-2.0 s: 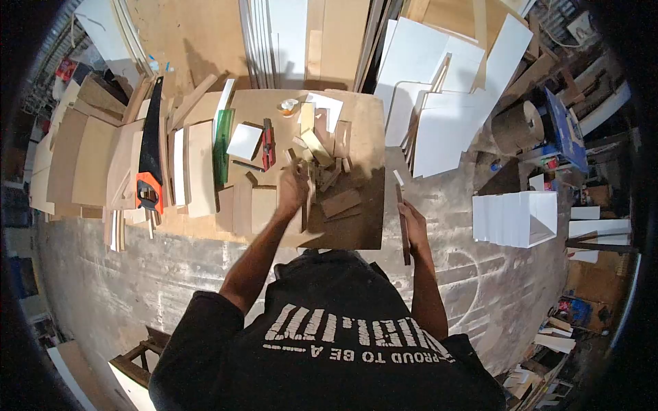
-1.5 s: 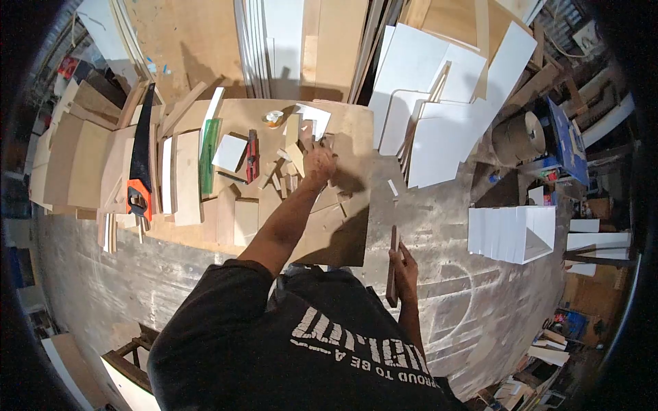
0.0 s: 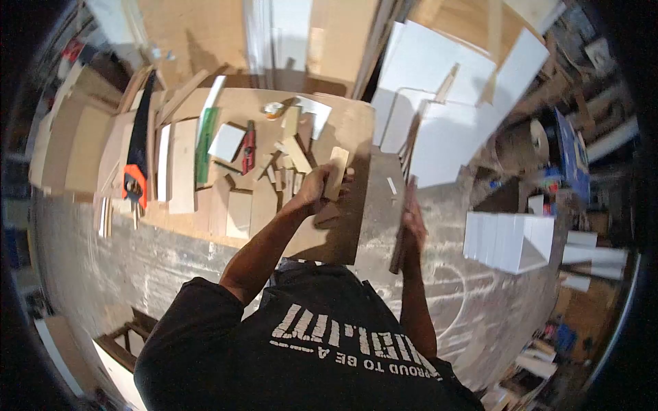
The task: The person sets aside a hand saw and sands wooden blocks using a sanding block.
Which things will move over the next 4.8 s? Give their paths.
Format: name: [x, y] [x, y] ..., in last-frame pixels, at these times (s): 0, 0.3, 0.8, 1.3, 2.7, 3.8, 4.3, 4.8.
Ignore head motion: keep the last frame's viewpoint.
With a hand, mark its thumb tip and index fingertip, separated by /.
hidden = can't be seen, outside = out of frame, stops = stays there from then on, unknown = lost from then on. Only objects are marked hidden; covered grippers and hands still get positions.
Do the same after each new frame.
reddish sanding block: [403, 226] [383, 199] [386, 201] [406, 237] [401, 156] [352, 225] [386, 243] [407, 237]
pale rectangular wooden block: [336, 173] [381, 175] [371, 204] [333, 135] [327, 139] stops
pale rectangular wooden block: [305, 129] [305, 129] [305, 129] [307, 127] [341, 178] [328, 180] [340, 154] [335, 152]
left hand: [333, 164]/[347, 170] [373, 178]/[373, 171] [361, 223]/[369, 205] [329, 139]/[324, 129] [344, 200]/[345, 164] [346, 174]/[347, 171] [348, 160]/[338, 146] [298, 131]/[285, 114]
right hand: [405, 217]/[408, 202] [381, 194]/[399, 174] [377, 190]/[373, 179] [412, 219]/[405, 221] [390, 130]/[395, 122] [370, 209]/[398, 179] [396, 227]/[405, 221] [417, 225]/[420, 215]

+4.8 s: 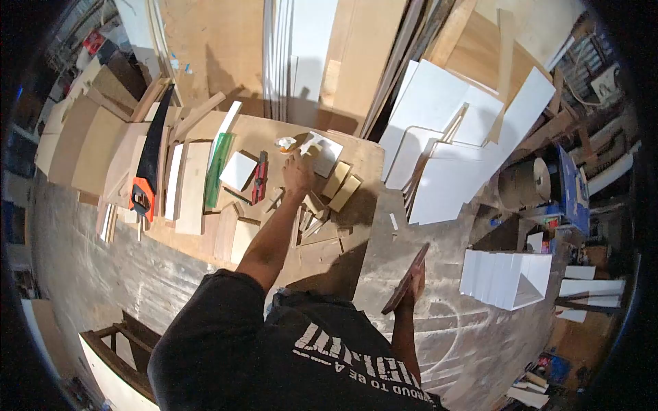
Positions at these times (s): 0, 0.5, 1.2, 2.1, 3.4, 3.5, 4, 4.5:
reddish sanding block: [406, 278] [365, 246] [384, 239] [356, 255] [316, 268] [357, 232] [315, 263] [348, 264]
pale rectangular wooden block: [300, 159] [340, 202] [337, 222] [331, 222] [320, 234] [333, 255] [319, 238] [329, 279]
left hand: [309, 168]/[299, 149] [348, 224]/[352, 194] [333, 222]/[344, 216] [333, 229]/[333, 207] [325, 225]/[337, 221] [332, 246]/[344, 234] [324, 235]/[340, 225] [323, 294]/[332, 284]
right hand: [416, 268]/[420, 258] [362, 235]/[378, 204] [384, 224]/[410, 197] [376, 245]/[378, 219] [319, 261]/[344, 235] [353, 220]/[376, 199] [310, 263]/[343, 238] [341, 255]/[355, 235]

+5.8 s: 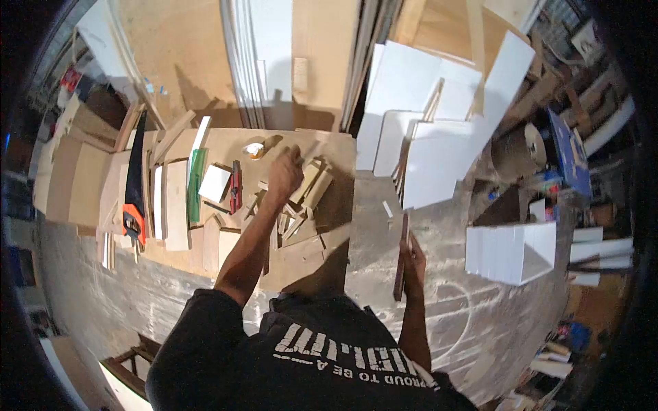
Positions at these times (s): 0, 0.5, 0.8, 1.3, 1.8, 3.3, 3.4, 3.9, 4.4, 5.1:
reddish sanding block: [401, 257] [374, 314] [358, 306] [352, 280] [383, 304] [401, 329] [400, 328] [398, 310] [399, 315] [428, 288]
white-faced square panel: [283, 157] [341, 287] [339, 287] [337, 290] [353, 281] [361, 309] [357, 306] [366, 300] [367, 282] [393, 287]
left hand: [300, 161]/[298, 153] [338, 292]/[340, 286] [335, 292]/[336, 285] [336, 296]/[337, 291] [349, 297]/[349, 287] [358, 325]/[358, 316] [351, 322]/[354, 312] [368, 309]/[372, 293] [367, 293]/[369, 275] [384, 308]/[382, 285]
right hand: [402, 244]/[409, 233] [384, 298]/[372, 299] [361, 290]/[353, 289] [356, 262]/[349, 266] [375, 303]/[390, 278] [395, 342]/[405, 308] [388, 340]/[393, 307] [405, 309]/[411, 273] [401, 314]/[414, 278] [447, 290]/[430, 262]

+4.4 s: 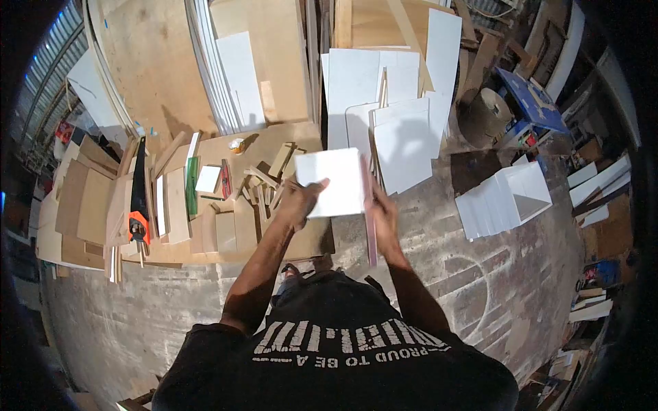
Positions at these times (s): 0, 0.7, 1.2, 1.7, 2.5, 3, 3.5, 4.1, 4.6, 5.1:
reddish sanding block: [369, 210] [388, 182] [361, 210] [382, 181] [371, 174] [364, 208] [333, 199] [381, 203] [305, 168] [295, 174]
white-faced square panel: [330, 183] [354, 180] [318, 175] [348, 192] [335, 180] [321, 174] [319, 174] [331, 191] [277, 179] [246, 156]
left hand: [328, 183]/[328, 174] [346, 192]/[340, 177] [317, 170]/[319, 162] [346, 186]/[345, 179] [338, 183]/[333, 171] [320, 177]/[322, 169] [308, 174]/[318, 171] [321, 195]/[318, 187] [254, 166]/[289, 154] [218, 149]/[247, 132]
right hand: [365, 198]/[371, 174] [401, 171]/[384, 163] [358, 201]/[360, 173] [378, 167]/[381, 156] [370, 163]/[371, 145] [360, 194]/[361, 170] [336, 228]/[335, 198] [386, 198]/[379, 183] [295, 192]/[306, 158] [290, 191]/[292, 165]

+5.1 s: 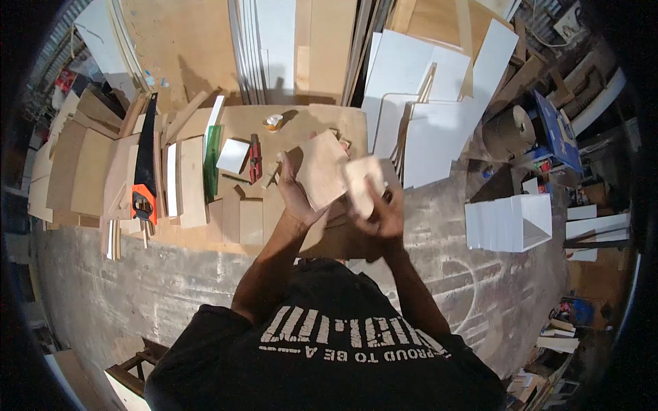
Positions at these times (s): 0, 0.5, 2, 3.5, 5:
reddish sanding block: [367, 195] [361, 203] [373, 218] [379, 230] [392, 240]
white-faced square panel: [322, 171] [335, 211] [311, 126] stops
left hand: [279, 150]/[319, 133] [331, 188]/[351, 200] [287, 224]/[266, 207] [255, 178]/[251, 173] [326, 182]/[316, 170]
right hand: [356, 211]/[366, 184] [353, 201]/[365, 178] [361, 215]/[376, 198] [370, 225]/[383, 207] [385, 235]/[399, 218]

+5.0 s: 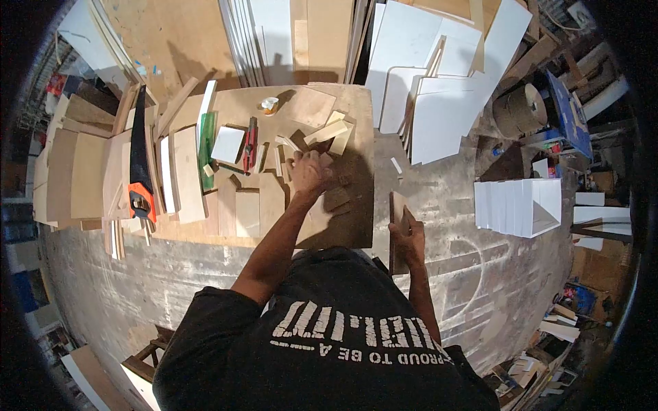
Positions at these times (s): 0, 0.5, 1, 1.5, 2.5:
reddish sanding block: [399, 232] [339, 206] [332, 217] [353, 214] [346, 229]
small wooden block: [323, 161] [317, 188] [310, 196] [325, 201] [255, 261]
left hand: [328, 170]/[317, 157] [319, 199]/[318, 180] [320, 208]/[319, 189] [333, 207]/[333, 195] [258, 259]/[261, 253]
right hand: [392, 227]/[407, 208] [335, 200]/[337, 173] [330, 195]/[328, 179] [356, 203]/[365, 181] [349, 232]/[345, 221]

